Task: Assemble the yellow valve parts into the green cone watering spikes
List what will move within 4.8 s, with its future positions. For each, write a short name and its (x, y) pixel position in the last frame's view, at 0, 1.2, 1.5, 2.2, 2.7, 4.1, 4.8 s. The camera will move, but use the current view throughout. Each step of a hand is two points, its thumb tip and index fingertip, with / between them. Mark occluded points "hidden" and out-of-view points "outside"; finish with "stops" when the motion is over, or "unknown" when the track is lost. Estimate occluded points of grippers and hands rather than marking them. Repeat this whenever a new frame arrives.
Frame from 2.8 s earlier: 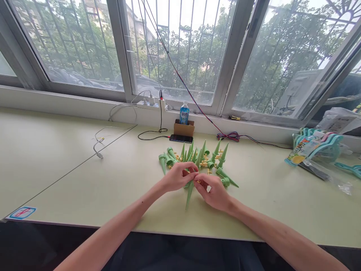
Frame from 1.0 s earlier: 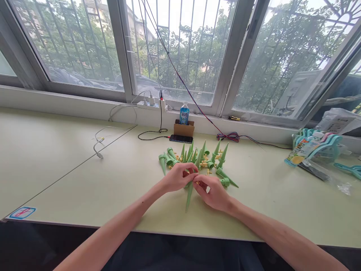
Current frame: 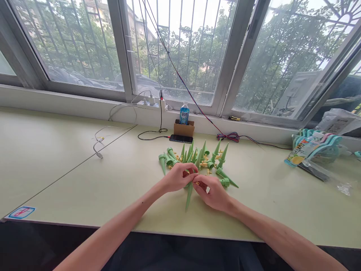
green cone watering spike: (190, 192) (189, 192) (189, 192) (189, 192) (190, 192) (197, 182) (195, 180)
small yellow valve: (198, 183) (198, 183) (198, 183) (198, 184) (198, 184) (202, 172) (200, 172)
right hand: (196, 185)/(194, 188) (196, 186)/(194, 189) (196, 185)/(195, 189) (196, 186)/(194, 189) (196, 185)/(194, 190) (203, 174)/(201, 175) (201, 172)/(202, 177)

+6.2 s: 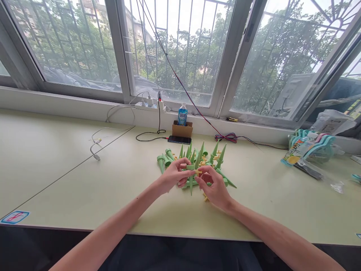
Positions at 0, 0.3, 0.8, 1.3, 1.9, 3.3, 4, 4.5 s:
left hand: (198, 172)/(190, 168) (198, 172)/(190, 169) (200, 175)/(191, 176) (202, 178)/(193, 178) (200, 176)/(193, 175) stops
right hand: (197, 178)/(198, 174) (197, 176)/(197, 173) (198, 175)/(199, 182) (199, 173)/(204, 185) (201, 173)/(201, 181) (198, 176)/(207, 185) stops

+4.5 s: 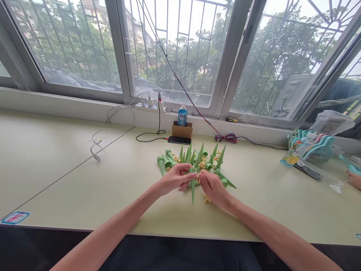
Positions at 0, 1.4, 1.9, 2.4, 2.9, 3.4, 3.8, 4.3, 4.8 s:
right hand: (200, 174)/(206, 184) (200, 174)/(206, 186) (198, 178)/(206, 187) (198, 179)/(207, 187) (198, 180)/(207, 187) (197, 179)/(206, 187) (197, 180)/(206, 187) (195, 182)/(204, 189) (197, 179)/(203, 186)

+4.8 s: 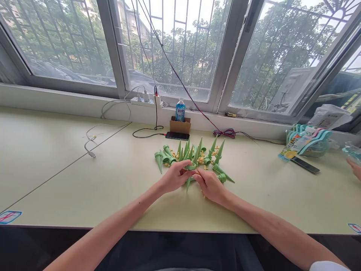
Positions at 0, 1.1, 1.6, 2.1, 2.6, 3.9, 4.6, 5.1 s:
left hand: (197, 171)/(190, 172) (201, 173)/(190, 176) (193, 163)/(188, 173) (194, 164)/(187, 174) (195, 165)/(188, 169) stops
right hand: (195, 174)/(202, 181) (201, 165)/(207, 178) (199, 171)/(199, 171) (200, 173)/(198, 177) (197, 167)/(202, 178) (194, 171)/(200, 180) stops

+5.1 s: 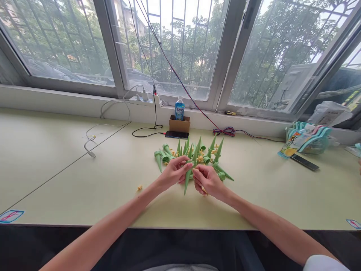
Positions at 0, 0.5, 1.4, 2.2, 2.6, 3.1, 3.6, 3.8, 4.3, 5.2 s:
green cone watering spike: (187, 176) (188, 176) (176, 155) (160, 166) (159, 167) (159, 167) (159, 167) (159, 167) (159, 167) hidden
small yellow valve: (139, 188) (139, 188) (139, 188) (139, 188) hidden hidden hidden hidden (188, 176) hidden
small yellow valve: (194, 170) (194, 169) (187, 155) hidden hidden hidden hidden hidden hidden hidden
left hand: (194, 166)/(190, 168) (195, 164)/(190, 167) (184, 157)/(184, 160) (164, 173)/(161, 173) (146, 186)/(142, 184) (163, 175)/(165, 177) (183, 174)/(191, 173) (188, 178)/(194, 172) (186, 177)/(190, 173) (164, 158)/(167, 153)
right hand: (192, 169)/(200, 179) (193, 169)/(199, 178) (201, 162)/(199, 179) (198, 169)/(198, 184) (197, 169)/(197, 184) (195, 171)/(196, 184) (190, 172)/(188, 177) (189, 175)/(187, 181) (190, 174)/(191, 181) (192, 174)/(193, 180)

